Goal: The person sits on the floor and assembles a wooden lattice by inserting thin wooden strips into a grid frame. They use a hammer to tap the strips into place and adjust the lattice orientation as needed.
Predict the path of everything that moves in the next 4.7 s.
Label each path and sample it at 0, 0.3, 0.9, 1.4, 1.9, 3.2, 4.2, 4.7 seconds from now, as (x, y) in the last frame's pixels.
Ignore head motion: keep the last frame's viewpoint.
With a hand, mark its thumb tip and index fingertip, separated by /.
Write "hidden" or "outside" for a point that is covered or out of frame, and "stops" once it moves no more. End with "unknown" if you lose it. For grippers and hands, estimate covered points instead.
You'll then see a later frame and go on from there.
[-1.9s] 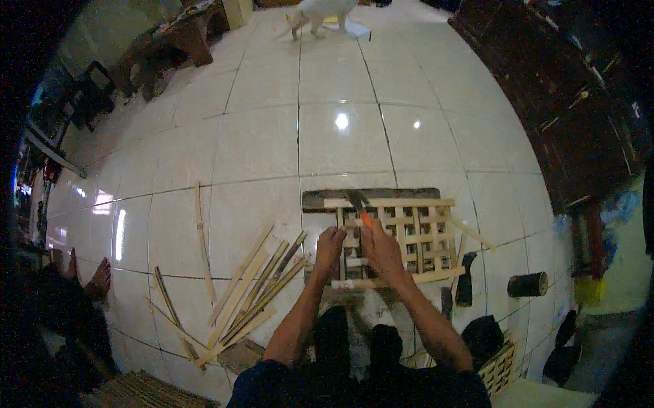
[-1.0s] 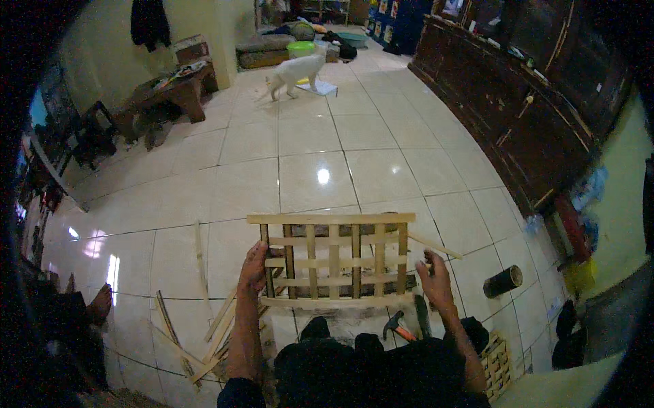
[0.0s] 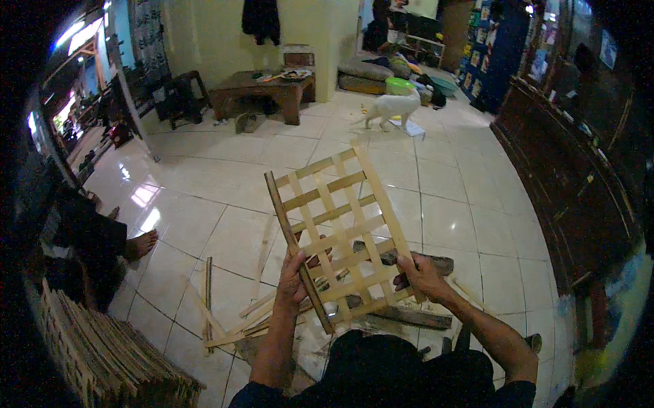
bamboo lattice panel with edge strips: (340, 237) (306, 229) (83, 268) hidden (75, 367) hidden hidden hidden
woven bamboo lattice panel: outside outside outside outside outside outside outside (560, 335)
dark wooden plank: (405, 258) (405, 258) (405, 258) (405, 258) (405, 258) (424, 271) stops
dark wooden beam: (401, 314) (401, 314) (401, 314) (401, 314) (401, 314) (427, 318) (414, 325) (432, 328)
left hand: (302, 249)/(300, 236) (307, 236)/(291, 214) (117, 211)/(100, 201) unknown
right hand: (401, 258)/(401, 263) (367, 239)/(370, 245) (354, 233)/(344, 228) (343, 258)/(336, 251) (409, 209)/(402, 208) (422, 338)/(421, 318) outside (521, 387)/(534, 377)

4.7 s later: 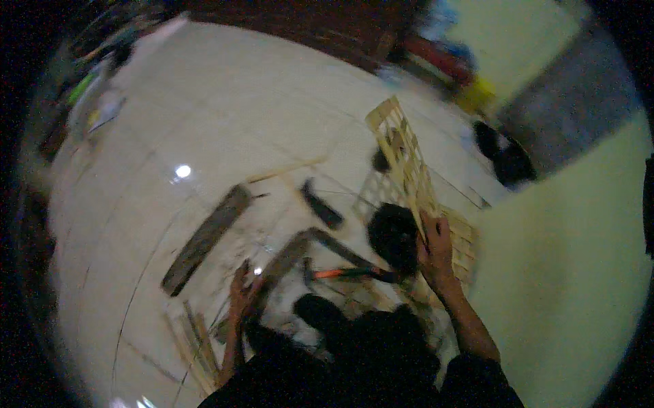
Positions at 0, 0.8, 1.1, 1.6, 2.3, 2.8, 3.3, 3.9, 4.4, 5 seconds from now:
woven bamboo lattice panel: (406, 168) (200, 270) (205, 271) (202, 273) (248, 313) (255, 314) (239, 306) (203, 274) (204, 266) (206, 271)
dark wooden beam: (268, 280) (260, 297) stops
left hand: (255, 279)/(246, 263) (198, 302)/(201, 298) (196, 302)/(201, 297) (191, 301)/(194, 295) (243, 352)/(247, 345) (247, 353)/(256, 352) (232, 348)/(248, 343) (188, 318)/(204, 303) (204, 317)/(207, 314) (208, 322)/(209, 320)
right hand: (418, 237)/(421, 218) (291, 253)/(284, 240) (297, 230)/(299, 225) (265, 206)/(268, 203) (292, 224)/(294, 231) (300, 228)/(307, 237) (282, 210)/(285, 213) (249, 186)/(249, 180) (273, 204)/(276, 204) (285, 230)/(290, 230)

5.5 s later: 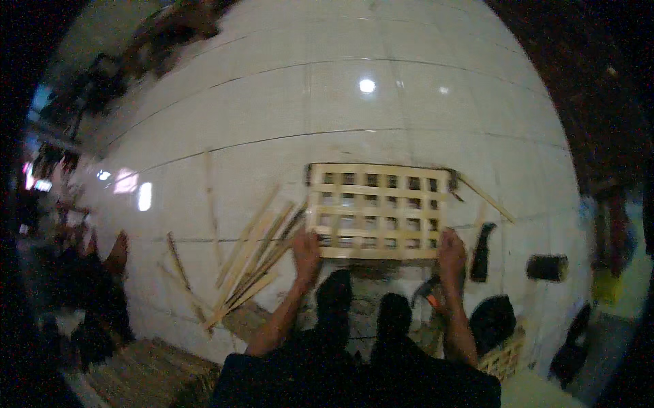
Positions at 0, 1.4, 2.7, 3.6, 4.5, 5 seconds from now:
left hand: (312, 234)/(308, 228) (357, 192)/(347, 165) (415, 228)/(418, 199) (407, 219)/(395, 190) (246, 244)/(245, 239) (224, 233)/(218, 232)
right hand: (444, 236)/(447, 232) (436, 187)/(450, 174) (414, 249)/(427, 245) (446, 204)/(457, 194) (471, 232)/(480, 225) (473, 234)/(480, 225)

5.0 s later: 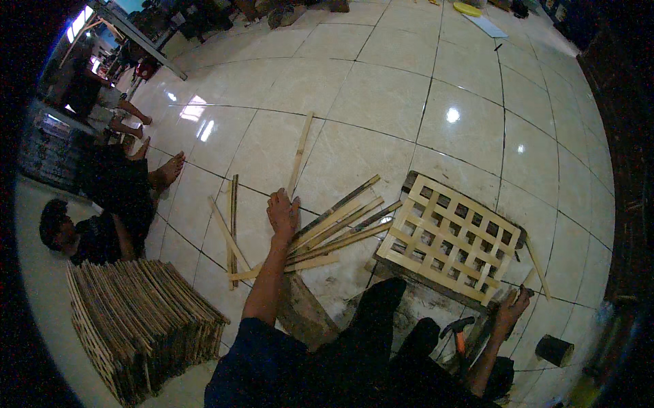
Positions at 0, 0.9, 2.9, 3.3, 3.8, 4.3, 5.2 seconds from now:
long pale bamboo strip: (298, 163) (429, 285) stops
left hand: (292, 201)/(285, 198) (371, 265)/(381, 258) (386, 218)/(385, 218) (393, 220)/(393, 218) (388, 218)/(387, 216) (387, 218)/(387, 218) (394, 218)/(391, 215)
right hand: (514, 290)/(521, 284) (487, 289)/(488, 283) (491, 289)/(490, 287) (497, 286)/(495, 286) stops

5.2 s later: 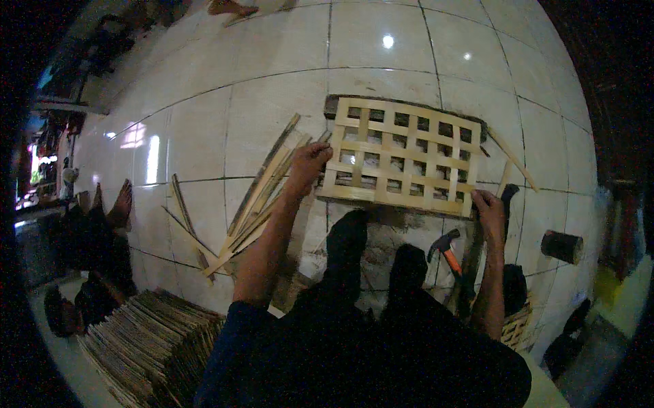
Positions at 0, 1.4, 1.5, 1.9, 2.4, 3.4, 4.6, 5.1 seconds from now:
bamboo strip with dark side: (262, 171) (398, 197) (398, 199) stops
left hand: (333, 150)/(331, 148) (382, 202)/(395, 188) (386, 203)/(398, 189) (383, 206)/(392, 193) (382, 208)/(393, 194) (385, 209)/(394, 195) (382, 210)/(393, 196) (381, 213)/(393, 200)
right hand: (474, 193)/(474, 193) (481, 204)/(476, 201) (479, 209)/(475, 206) (472, 214)/(472, 213) (470, 215)/(471, 214) (470, 194)/(470, 197) (469, 222)/(475, 214) (471, 220)/(474, 214)

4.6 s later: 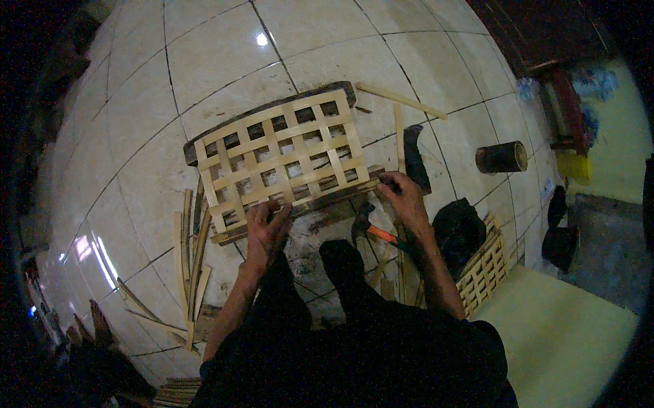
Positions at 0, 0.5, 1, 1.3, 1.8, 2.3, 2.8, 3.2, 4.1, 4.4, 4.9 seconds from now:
left hand: (287, 222)/(288, 205) (287, 225)/(289, 209) (288, 224)/(290, 209) (289, 223)/(290, 208) (292, 223)/(293, 209) (293, 225)/(299, 207) (291, 222)/(294, 207) (291, 223)/(292, 207) (347, 199)/(356, 184) (347, 197)/(354, 184) (356, 187)/(355, 188)
right hand: (380, 187)/(384, 175) (382, 185)/(383, 177) (381, 184)/(382, 176) (380, 184)/(382, 177) (383, 184)/(382, 174) (387, 181)/(389, 174) (382, 183)/(384, 176) (382, 182)/(384, 176) (445, 208)/(446, 207) (454, 232)/(458, 231) (450, 230)/(458, 224)

